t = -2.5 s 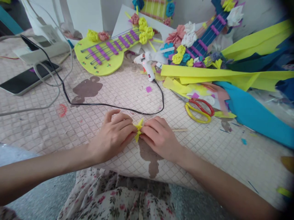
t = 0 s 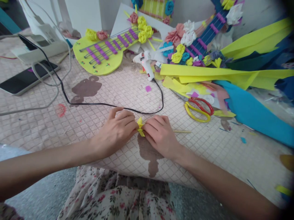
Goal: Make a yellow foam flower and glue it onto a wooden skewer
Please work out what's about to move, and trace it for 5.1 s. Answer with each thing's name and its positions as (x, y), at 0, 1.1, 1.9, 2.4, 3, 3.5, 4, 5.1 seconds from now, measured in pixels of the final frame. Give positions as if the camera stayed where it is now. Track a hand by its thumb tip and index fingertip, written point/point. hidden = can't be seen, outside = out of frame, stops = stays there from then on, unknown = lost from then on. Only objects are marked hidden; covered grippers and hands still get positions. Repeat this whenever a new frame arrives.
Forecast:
yellow foam flower: (140, 127) (141, 127) (140, 129) (140, 129) (140, 127) (139, 125) (138, 120) (135, 116)
wooden skewer: (166, 130) (165, 130) (164, 129) (165, 129) (161, 134) (179, 117) (178, 105) hidden
left hand: (137, 127)/(135, 131) (137, 129)/(136, 131) (137, 130)/(136, 132) (137, 127)/(136, 131) (135, 129)/(134, 131) (134, 125)/(134, 128) (133, 119)/(133, 124) (130, 117)/(132, 120)
right hand: (143, 130)/(145, 132) (141, 138)/(146, 141) (145, 131)/(145, 133) (143, 131)/(145, 134) (151, 134)/(150, 134) (178, 118)/(175, 115) (176, 105)/(174, 99) unknown

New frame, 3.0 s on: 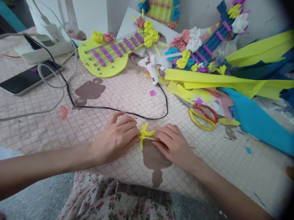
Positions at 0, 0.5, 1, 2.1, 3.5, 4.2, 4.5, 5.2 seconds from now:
yellow foam flower: (144, 134) (144, 131) (143, 126) (140, 122) stops
wooden skewer: (166, 142) (184, 126) (183, 114) hidden (189, 120) stops
white hot glue gun: (150, 66) (150, 66) (150, 66) hidden (172, 129) (172, 129) (174, 129) (180, 129)
left hand: (140, 136)/(139, 137) (139, 132)/(139, 134) (138, 125)/(138, 130) (135, 122)/(137, 126) (135, 123)/(139, 126) (135, 124)/(139, 126) (138, 124)/(139, 127) (137, 122)/(139, 124)
right hand: (155, 141)/(154, 141) (183, 125)/(180, 122) (181, 111)/(179, 105) unknown

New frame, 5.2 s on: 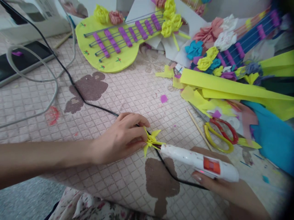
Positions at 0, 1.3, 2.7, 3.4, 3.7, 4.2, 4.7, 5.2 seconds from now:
yellow foam flower: (151, 141) (149, 135) (162, 148) stops
white hot glue gun: (202, 164) (177, 81) (181, 84) stops
left hand: (145, 140)/(146, 142) (141, 136)/(142, 138) (158, 151)/(157, 151) (157, 151)/(156, 148) (157, 151)/(156, 148) (152, 151)/(156, 148) (155, 155)/(158, 148) (153, 135)/(154, 137)
right hand: (190, 171)/(194, 171) (171, 92)/(172, 91) (168, 156)/(169, 140) (167, 154)/(167, 140) stops

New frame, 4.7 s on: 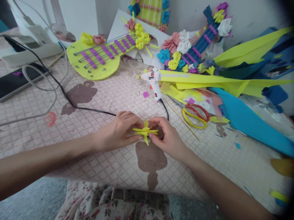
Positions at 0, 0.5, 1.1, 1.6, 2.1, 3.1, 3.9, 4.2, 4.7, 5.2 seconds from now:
wooden skewer: (183, 120) (183, 120) (183, 120) (183, 120) (183, 120) (183, 120) (183, 120) (183, 120) (183, 120) (179, 111)
left hand: (140, 136)/(142, 130) (135, 118)/(137, 120) (132, 117)/(137, 118) (133, 118)/(136, 118) (125, 114)/(127, 121) (129, 114)/(135, 113) (150, 115)/(144, 119) (152, 122)/(148, 123) (144, 112)/(142, 115) (139, 105)/(141, 105)
right hand: (151, 135)/(150, 123) (152, 134)/(150, 124) (151, 134)/(149, 124) (151, 134)/(149, 123) (151, 134)/(149, 124) (153, 133)/(151, 122) (150, 119)/(151, 119) (153, 124)/(154, 130) (170, 113)/(175, 125) (179, 111)/(181, 111)

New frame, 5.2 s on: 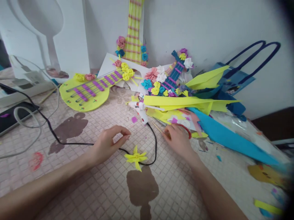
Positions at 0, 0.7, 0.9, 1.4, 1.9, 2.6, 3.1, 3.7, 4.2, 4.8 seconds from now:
yellow foam flower: (136, 158) (136, 158) (136, 158) (136, 158) (137, 158) (139, 157) (138, 157) (136, 150) (136, 152) (137, 152)
wooden skewer: (164, 134) (156, 144) (154, 148) (155, 149) (155, 148) (152, 151) (154, 152) (152, 151) (150, 156) (151, 157)
left hand: (128, 137)/(129, 136) (125, 142)/(129, 142) (126, 145)/(129, 145) (126, 154)/(131, 154) (128, 156)/(129, 158) (128, 162)/(129, 162) (127, 149)/(134, 147) (127, 149)/(128, 150) (128, 151)/(128, 153) (126, 158)/(133, 151)
right hand: (165, 133)/(166, 133) (156, 145)/(155, 146) (155, 148)/(154, 151) (153, 151)/(151, 151) (152, 151)/(151, 151) (151, 154)/(149, 153) (151, 155)/(149, 154) (150, 155)/(148, 155) (147, 159)/(145, 158) (147, 160)/(144, 159)

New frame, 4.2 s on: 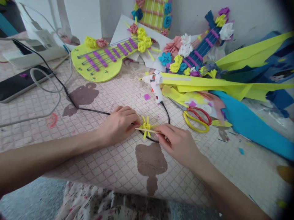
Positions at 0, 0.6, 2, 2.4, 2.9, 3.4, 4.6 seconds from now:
wooden skewer: (162, 133) (162, 134) (168, 138) (169, 138) (168, 139) (167, 138) (166, 137)
left hand: (138, 124)/(138, 126) (135, 131)/(144, 125) (144, 134)/(144, 135) (144, 134)/(144, 135) (144, 134)/(145, 135) (144, 133)/(143, 135) (143, 131)/(144, 134)
right hand: (159, 134)/(156, 134) (158, 135)/(155, 135) (156, 137)/(155, 138) (155, 137)/(155, 138) (155, 137)/(155, 138) (154, 137)/(154, 135) (150, 136)/(150, 137)

